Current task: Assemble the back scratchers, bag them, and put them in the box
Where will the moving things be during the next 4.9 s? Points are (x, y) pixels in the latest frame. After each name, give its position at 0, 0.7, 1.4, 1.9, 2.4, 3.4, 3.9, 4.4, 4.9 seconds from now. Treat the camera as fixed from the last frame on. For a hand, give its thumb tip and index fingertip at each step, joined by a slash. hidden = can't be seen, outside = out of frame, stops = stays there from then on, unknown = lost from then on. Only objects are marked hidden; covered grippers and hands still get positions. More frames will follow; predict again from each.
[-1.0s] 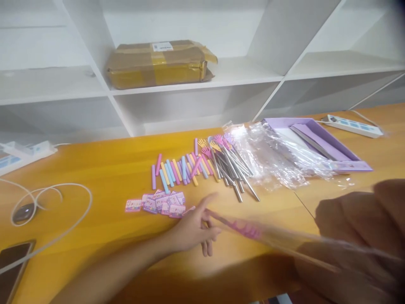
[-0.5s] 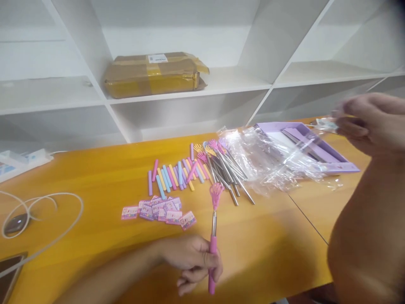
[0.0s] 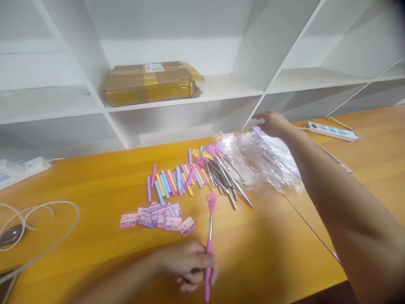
metal back scratcher rod with pink claw: (211, 225) (209, 217) (205, 267) (208, 275) (246, 193) (233, 169) stops
pink handle grip: (208, 270) (189, 222) (202, 268) (184, 245) (133, 178) (146, 188) stops
left hand: (217, 256)/(209, 285) (183, 225)/(186, 230) (211, 252)/(196, 260) (189, 228)/(178, 240) (134, 184)/(133, 171) (127, 179)/(128, 180) (127, 177)/(129, 176) (128, 177)/(131, 171) (129, 178)/(131, 174)
right hand: (258, 122)/(258, 120) (210, 227)/(202, 219) outside/(197, 299) unknown

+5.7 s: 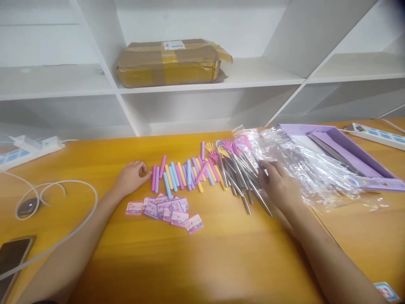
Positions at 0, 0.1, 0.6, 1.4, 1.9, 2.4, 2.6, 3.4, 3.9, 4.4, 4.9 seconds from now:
metal back scratcher rod with pink claw: (261, 167) (268, 164) (260, 202) (222, 217) (212, 218) (218, 247) (217, 244) (210, 211) (201, 211) (194, 221) (186, 216)
pink handle grip: (154, 178) (154, 178) (147, 174) (172, 232) (168, 225) (171, 230) (171, 238) (173, 220) (164, 219) (153, 223) (154, 220)
left hand: (151, 172)/(144, 173) (150, 172)/(144, 175) (148, 179)/(144, 181) (171, 236)/(179, 229) (168, 229)/(177, 221) (170, 234)/(176, 228) (172, 241)/(179, 237) (166, 225)/(177, 218) (163, 221)/(171, 219) (151, 212)/(156, 214) (152, 213)/(155, 217)
right hand: (259, 171)/(259, 162) (266, 171)/(267, 162) (246, 203)/(240, 203) (223, 203)/(221, 214) (222, 210)/(215, 219) (227, 248)/(213, 256) (228, 244)/(219, 260) (230, 204)/(231, 195) (218, 192)/(218, 195) (213, 201)/(215, 209) (208, 189)/(211, 200)

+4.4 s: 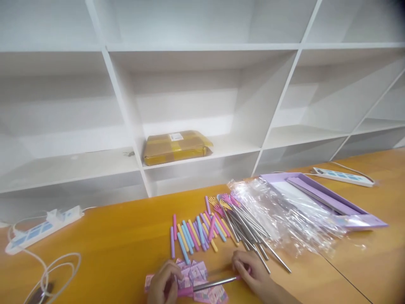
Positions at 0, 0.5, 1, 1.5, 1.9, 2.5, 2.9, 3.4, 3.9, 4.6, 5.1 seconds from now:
metal back scratcher rod with pink claw: (221, 281) (214, 276) (215, 270) (212, 270) (215, 272) (221, 290) (220, 296) outside outside outside (209, 258)
pink handle grip: (182, 292) (182, 289) (184, 284) (181, 283) (180, 285) (187, 297) (187, 302) outside outside outside (186, 261)
left hand: (178, 278)/(181, 282) (177, 281)/(181, 288) (176, 277)/(180, 288) (172, 276)/(176, 287) (171, 274)/(175, 285) (178, 291)/outside (183, 296)/(188, 302) outside outside outside (185, 264)/(182, 269)
right hand: (233, 258)/(238, 270) (225, 244)/(232, 260) (225, 242)/(230, 256) (225, 247)/(230, 261) (224, 251)/(225, 255) (229, 296)/(226, 294) (226, 302)/(223, 297) outside outside outside (223, 258)/(219, 246)

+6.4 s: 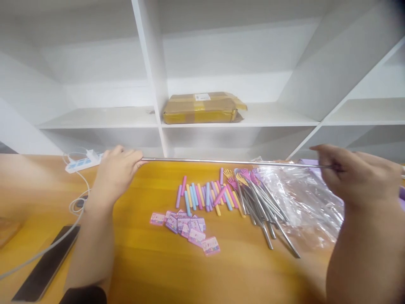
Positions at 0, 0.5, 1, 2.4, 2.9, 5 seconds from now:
metal back scratcher rod with pink claw: (237, 163) (259, 165) (245, 161) (225, 197) (209, 198) (253, 156)
pink handle grip: (137, 159) (135, 158) (126, 156) (198, 197) (195, 197) (116, 156)
left hand: (147, 161)/(138, 168) (141, 159)/(133, 164) (125, 148)/(124, 160) (188, 194)/(187, 195) (191, 196)/(193, 197) (123, 148)/(114, 157)

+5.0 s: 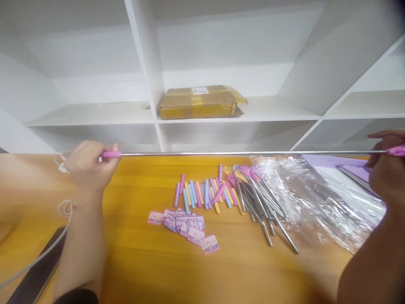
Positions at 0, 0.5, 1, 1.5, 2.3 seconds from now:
metal back scratcher rod with pink claw: (253, 153) (253, 172) (260, 171) (245, 170) (217, 201)
pink handle grip: (109, 155) (106, 180) (104, 174) (149, 176) (183, 201)
left hand: (116, 146)/(106, 157) (112, 167)/(93, 183) (109, 170)/(108, 167) (140, 176)/(146, 175) (179, 196)/(184, 199)

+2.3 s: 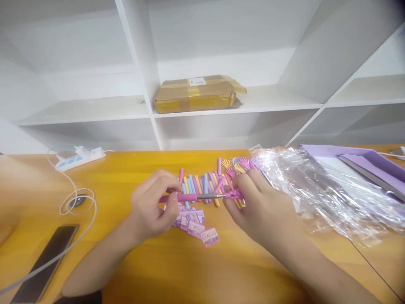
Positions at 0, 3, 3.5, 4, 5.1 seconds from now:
metal back scratcher rod with pink claw: (215, 196) (258, 161) (259, 178) (239, 186) (203, 183)
pink handle grip: (180, 198) (90, 163) (87, 176) (161, 190) hidden
left hand: (176, 193)/(181, 195) (74, 158)/(89, 155) (65, 169)/(80, 162) (152, 193)/(157, 190) (178, 195)/(199, 183)

